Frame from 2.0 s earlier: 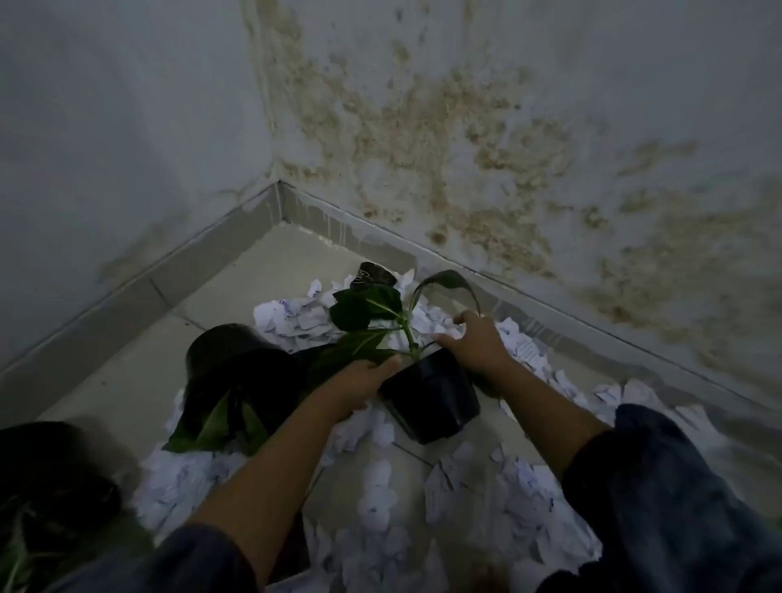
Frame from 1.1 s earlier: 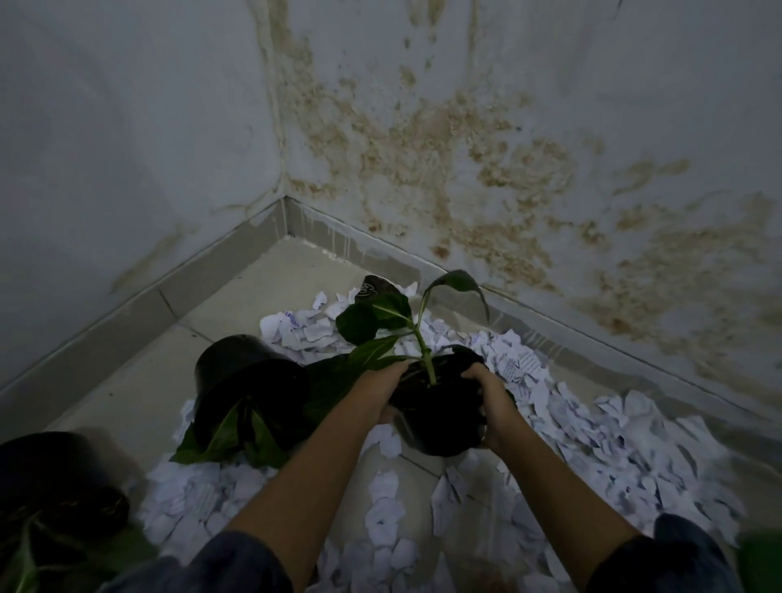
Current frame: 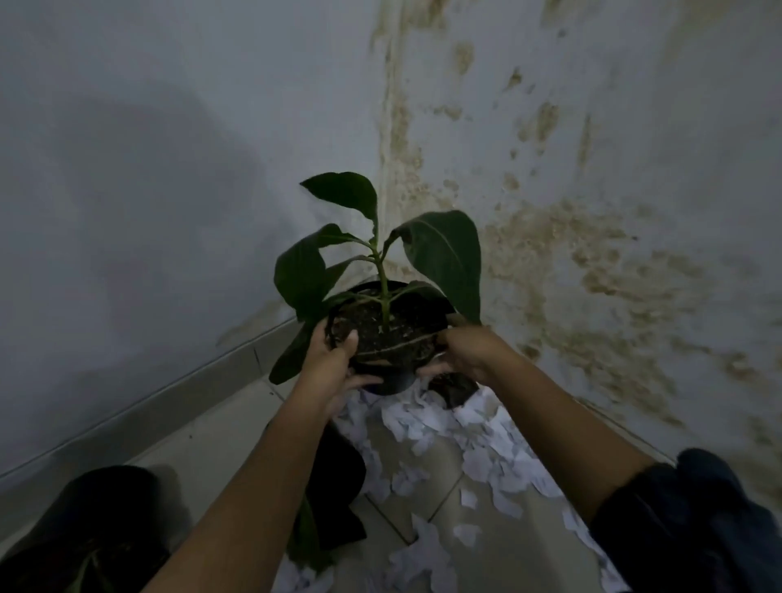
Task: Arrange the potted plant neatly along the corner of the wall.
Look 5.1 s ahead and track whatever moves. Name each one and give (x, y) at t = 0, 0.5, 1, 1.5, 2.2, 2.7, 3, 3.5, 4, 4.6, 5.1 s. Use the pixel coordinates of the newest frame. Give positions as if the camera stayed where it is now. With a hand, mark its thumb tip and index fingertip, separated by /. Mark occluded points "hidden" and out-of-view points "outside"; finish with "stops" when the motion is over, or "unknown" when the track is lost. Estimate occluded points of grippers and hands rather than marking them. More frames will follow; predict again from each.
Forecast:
tall broad-leaved plant in black pot: (389, 330) (369, 315) (368, 332) (367, 331) (364, 335) (358, 338) stops
small leafy plant in black pot: (328, 477) (328, 477) (328, 477) (328, 477) (328, 477) (328, 477) (328, 477) (328, 477) (308, 469) (305, 459) (297, 368)
pile of shredded white paper: (464, 440) (464, 440) (464, 440) (464, 440) (464, 440) (357, 388) (353, 417) (388, 486) (335, 506) stops
left hand: (358, 331)/(341, 315) (336, 315)/(334, 313) (337, 337)/(334, 336) (351, 312)/(338, 293) (358, 366)/(344, 333) (341, 393)/(362, 380) (349, 413)/(339, 414) (300, 400)/(291, 405) (298, 456)/(301, 419) (279, 426)/(274, 402) (237, 332)/(254, 336)
right hand: (429, 334)/(419, 323) (404, 319)/(404, 312) (402, 345)/(402, 335) (419, 301)/(419, 305) (397, 391)/(395, 392) (372, 405)/(366, 397) (351, 422)/(340, 407) (387, 471)/(372, 455) (322, 439)/(315, 420) (338, 407)/(327, 416) (355, 329)/(344, 344)

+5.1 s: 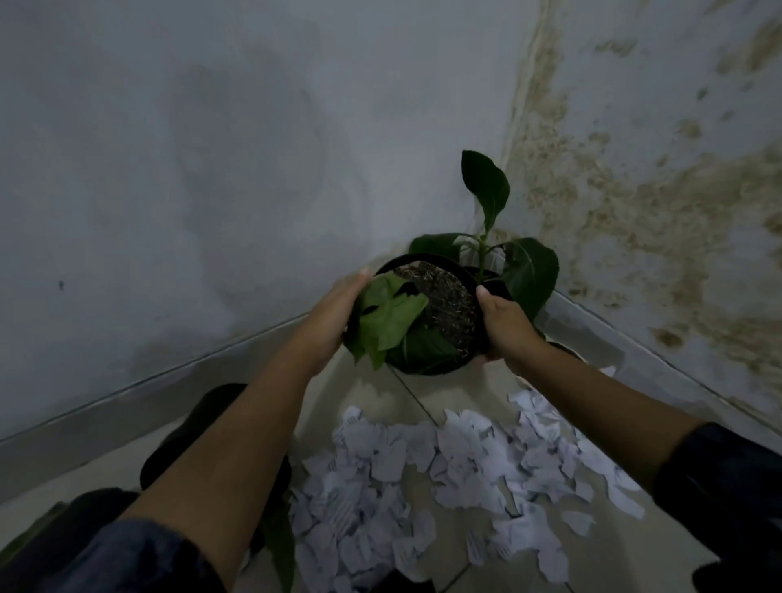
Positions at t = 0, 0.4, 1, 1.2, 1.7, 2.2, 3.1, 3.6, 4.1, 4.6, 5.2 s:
small leafy plant in black pot: (422, 314) (404, 319) (390, 332) (385, 328) (381, 331) (389, 333) (384, 326) stops
plant with spreading pointed leaves in black pot: (202, 440) (202, 440) (202, 440) (202, 440) (202, 440) (202, 440) (202, 440) (202, 440) (202, 440) (249, 438) (271, 418)
pile of shredded white paper: (452, 471) (452, 471) (452, 471) (452, 471) (452, 471) (452, 471) (452, 471) (422, 523) (401, 522) stops
left hand: (380, 264)/(382, 277) (357, 290)/(368, 294) (362, 315)/(339, 304) (377, 311)/(323, 283) (340, 326)/(329, 298) (357, 337)/(340, 306) (386, 383)/(349, 365) (424, 487)/(425, 473) (269, 379)/(268, 367) (217, 418)/(210, 399) (222, 384)/(233, 380)
right hand: (483, 283)/(464, 300) (454, 309)/(441, 325) (431, 326)/(436, 347) (421, 305)/(424, 295) (416, 315)/(415, 285) (422, 340)/(430, 320) (397, 398)/(404, 370) (431, 512)/(407, 460) (320, 438)/(310, 396) (252, 448)/(253, 402) (295, 396)/(284, 386)

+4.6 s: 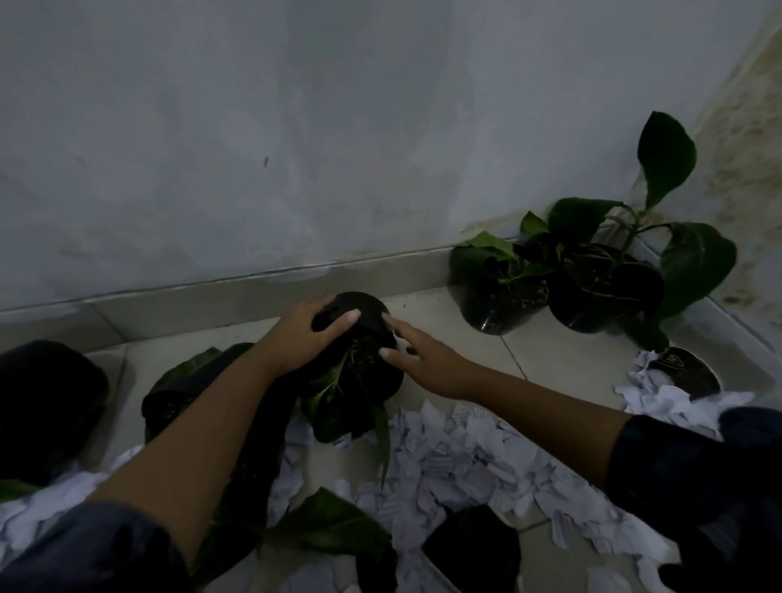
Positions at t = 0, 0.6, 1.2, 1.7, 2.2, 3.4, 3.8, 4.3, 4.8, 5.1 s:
plant with spreading pointed leaves in black pot: (351, 348) (373, 336) (423, 292) (423, 307) (418, 310) (419, 308) (415, 308) (417, 312) (409, 310) (409, 310)
left hand: (367, 311)/(346, 298) (371, 284)/(374, 286) (369, 262)/(386, 272) (382, 345)/(375, 348) (392, 291)/(379, 309) (399, 293)/(391, 267) (430, 298)/(388, 271) (409, 319)/(379, 286) (378, 330)/(371, 275) (240, 402)/(270, 334)
right hand: (379, 349)/(381, 312) (421, 317)/(409, 307) (480, 299)/(475, 316) (473, 309)/(462, 320) (454, 304)/(456, 321) (461, 294)/(464, 272) (456, 311)/(474, 280) (457, 314)/(481, 289) (406, 319)/(420, 271) (312, 371)/(324, 317)

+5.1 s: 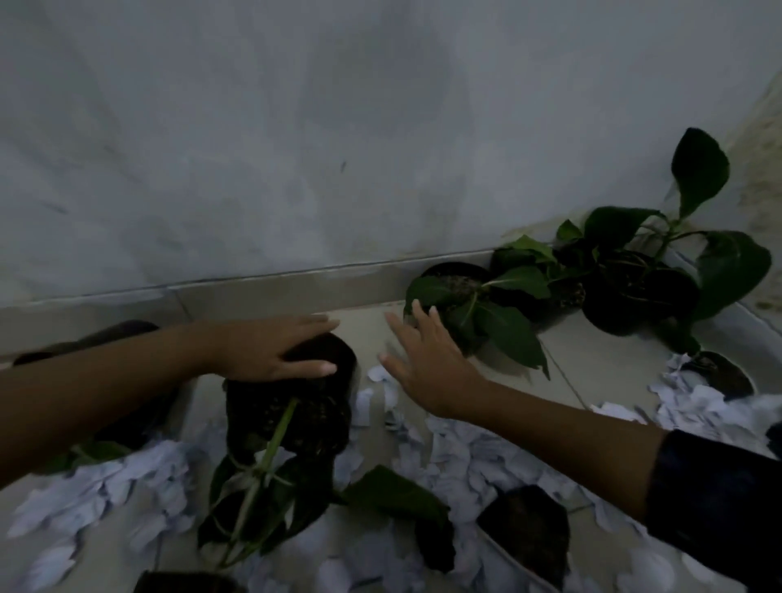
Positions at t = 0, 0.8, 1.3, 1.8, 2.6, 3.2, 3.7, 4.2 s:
long drooping plant in black pot: (290, 394) (289, 391) (310, 338) (303, 315) (327, 319) (340, 311) stops
pile of shredded white paper: (470, 471) (470, 471) (470, 471) (470, 471) (470, 471) (470, 471) (402, 483) (296, 514)
left hand: (335, 370)/(342, 319) (296, 350)/(300, 332) (280, 282)/(282, 312) (249, 266)/(258, 305) (277, 278)/(287, 308) (285, 304)/(313, 325) (341, 425)/(364, 408) (343, 362)/(346, 369)
right hand: (382, 352)/(390, 305) (304, 360)/(315, 333) (394, 309)/(375, 316) (381, 368)/(377, 355) (399, 377)/(390, 364) (400, 351)/(392, 340) (339, 425)/(345, 406) (356, 395)/(362, 378)

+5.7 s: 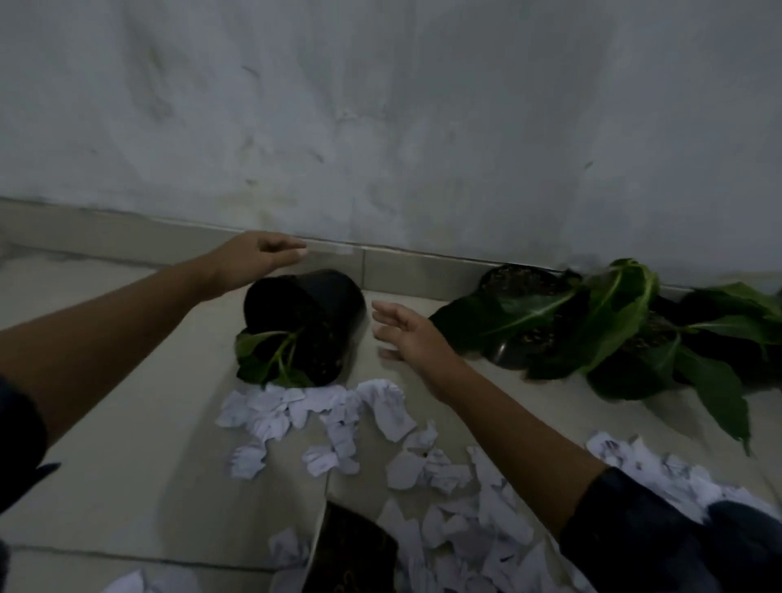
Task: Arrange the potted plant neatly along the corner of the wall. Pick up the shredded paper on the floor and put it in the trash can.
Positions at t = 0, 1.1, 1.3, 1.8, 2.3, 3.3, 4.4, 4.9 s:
small sparse plant in black pot: (303, 323) (401, 292) (401, 297) (407, 295) (404, 300) stops
dark paper cup with white rim: (351, 553) (351, 553) (351, 553) (351, 553) (351, 553) (351, 553) outside outside
pile of shredded white paper: (452, 507) (452, 507) (452, 507) (452, 507) (452, 507) (452, 507) (450, 549) (447, 558)
left hand: (308, 254)/(312, 247) (376, 223)/(380, 239) (374, 231)/(376, 245) (364, 278)/(352, 265) (412, 197)/(425, 217) (338, 245)/(331, 259) (349, 443)/(358, 416) (365, 510)/(365, 445)
right hand: (372, 326)/(371, 302) (444, 286)/(451, 297) (431, 309)/(446, 303) (395, 320)/(381, 300) (466, 295)/(486, 275) (480, 310)/(463, 282) (438, 483)/(416, 473) (404, 517)/(383, 471)

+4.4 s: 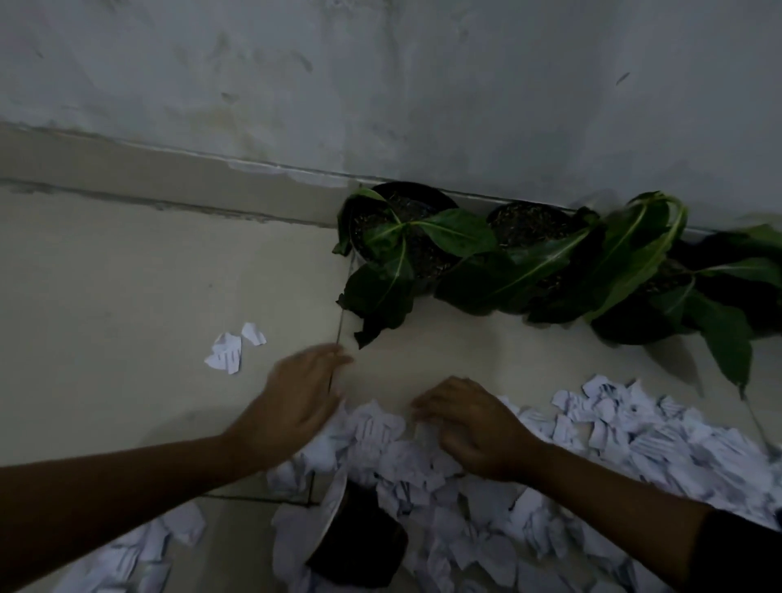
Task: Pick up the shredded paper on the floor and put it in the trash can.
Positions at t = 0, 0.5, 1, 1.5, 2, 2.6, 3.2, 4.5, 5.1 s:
pile of shredded white paper: (446, 483) (443, 490) (594, 527) (728, 545) outside outside outside outside outside
left hand: (345, 383)/(355, 358) (362, 446)/(362, 386) (596, 493)/(591, 433) (693, 498)/(650, 425) outside outside/(756, 440) outside outside outside
right hand: (435, 422)/(414, 413) (400, 453)/(381, 411) (575, 491)/(561, 444) (636, 486)/(642, 438) outside outside outside outside outside

